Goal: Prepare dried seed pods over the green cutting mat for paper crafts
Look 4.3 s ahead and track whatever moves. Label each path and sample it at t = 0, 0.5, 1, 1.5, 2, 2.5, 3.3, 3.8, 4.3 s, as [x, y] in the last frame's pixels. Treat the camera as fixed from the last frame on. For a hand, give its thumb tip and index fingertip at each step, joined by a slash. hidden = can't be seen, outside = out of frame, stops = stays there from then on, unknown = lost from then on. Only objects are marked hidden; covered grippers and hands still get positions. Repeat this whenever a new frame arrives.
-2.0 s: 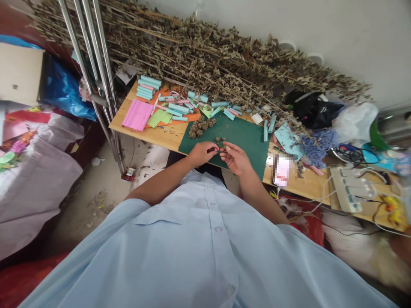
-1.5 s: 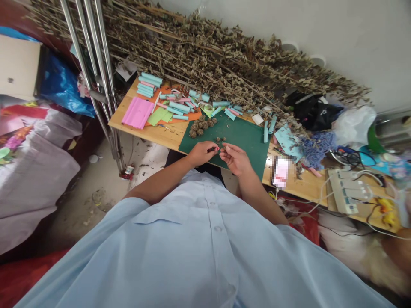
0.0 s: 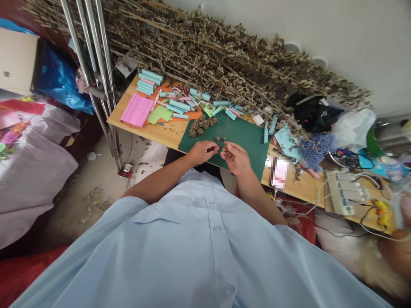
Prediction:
right hand: [226, 144]/[226, 144] [225, 144]/[226, 147] [224, 145]/[223, 145] [221, 146]/[223, 148] [220, 147]/[221, 148] [220, 149]/[219, 148] [220, 151]/[218, 151] stops

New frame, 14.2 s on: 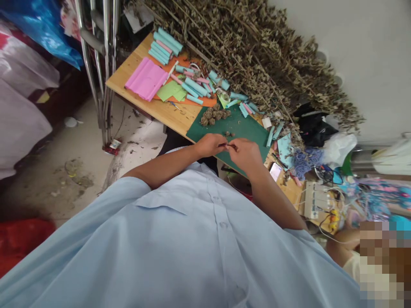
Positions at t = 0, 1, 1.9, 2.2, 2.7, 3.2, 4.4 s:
thin short stick: [230, 145] [231, 145] [229, 146] [229, 145] [232, 145] [230, 144] [238, 142]
right hand: [229, 147]/[228, 148] [231, 146]/[229, 148] [228, 148]/[227, 149] [230, 147]/[227, 149] [232, 146]/[229, 147] [231, 146]/[229, 148] [238, 143]/[235, 143]

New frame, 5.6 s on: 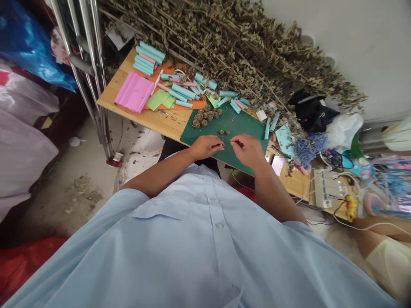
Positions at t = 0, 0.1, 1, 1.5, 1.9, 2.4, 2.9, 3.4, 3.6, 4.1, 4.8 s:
small dried seed pod: [227, 133] [227, 133] [227, 132] [226, 140] [222, 142] hidden hidden hidden hidden hidden hidden
thin short stick: [234, 141] [233, 141] [230, 131] [231, 140] [225, 142] [225, 142] [225, 143] [225, 143] stops
right hand: [233, 143]/[229, 143] [232, 142]/[228, 142] [227, 132]/[226, 131] [227, 141]/[225, 136] [224, 143]/[219, 143] [226, 144]/[220, 144] [227, 144]/[224, 146] stops

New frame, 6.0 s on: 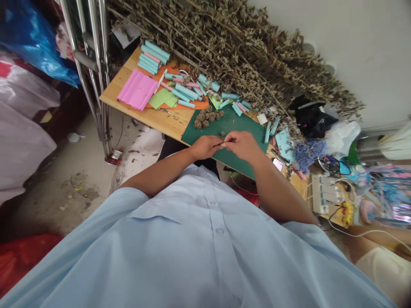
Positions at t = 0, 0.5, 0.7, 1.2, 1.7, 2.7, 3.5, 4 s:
round dried seed pod: [223, 133] [223, 133] [223, 133] [223, 133] [223, 133] [223, 133] [228, 141] [223, 142]
right hand: [224, 145]/[224, 145] [224, 145]/[220, 148] [225, 145]/[222, 145] [224, 148]/[219, 143] [226, 146]/[222, 139] [227, 138]/[226, 133] [228, 140]/[228, 135] [223, 144]/[222, 142]

